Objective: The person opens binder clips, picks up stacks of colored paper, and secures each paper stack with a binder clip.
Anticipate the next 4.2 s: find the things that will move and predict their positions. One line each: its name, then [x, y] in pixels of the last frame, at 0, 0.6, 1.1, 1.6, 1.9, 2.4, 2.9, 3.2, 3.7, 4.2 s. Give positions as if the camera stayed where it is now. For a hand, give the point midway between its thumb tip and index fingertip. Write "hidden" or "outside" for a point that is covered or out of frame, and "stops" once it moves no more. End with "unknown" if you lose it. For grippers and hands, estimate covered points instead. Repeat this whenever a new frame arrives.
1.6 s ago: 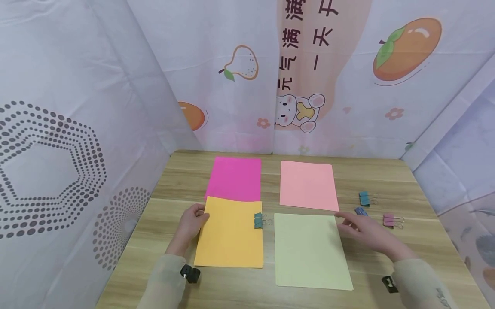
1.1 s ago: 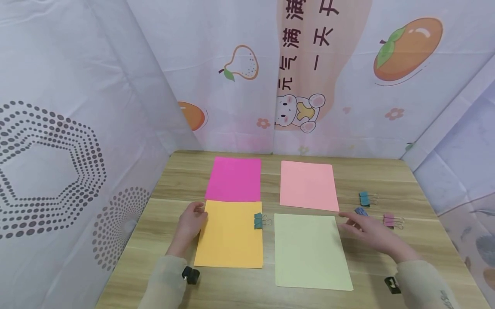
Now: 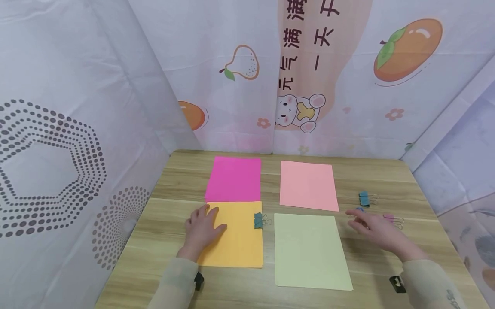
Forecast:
right hand: [347, 221] [351, 220] [355, 217] [359, 214] [361, 214] [362, 213] [363, 214] [365, 215] [364, 218] [360, 219]

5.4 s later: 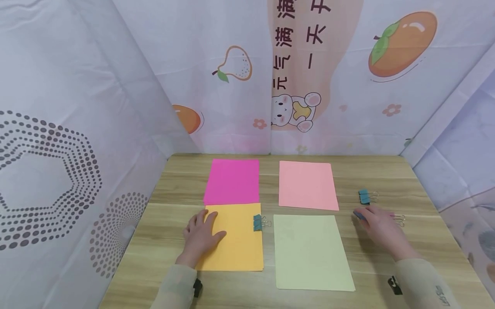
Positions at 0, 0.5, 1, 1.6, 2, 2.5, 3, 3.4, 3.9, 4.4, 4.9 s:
right hand: [359, 219] [358, 220] [362, 219] [362, 222] [367, 223] [371, 227] [373, 229] [372, 227] stops

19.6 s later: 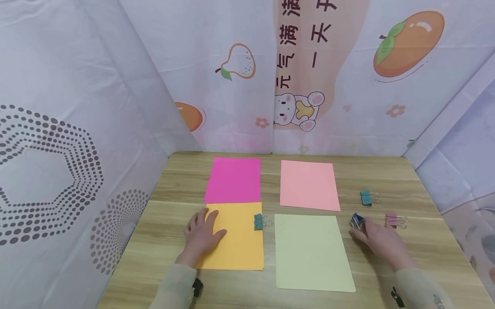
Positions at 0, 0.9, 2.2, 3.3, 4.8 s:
blue binder clip: [357, 221] [354, 220] [349, 221] [348, 223] [347, 225]
left hand: [218, 223] [228, 216] [285, 239] [287, 236] [283, 243]

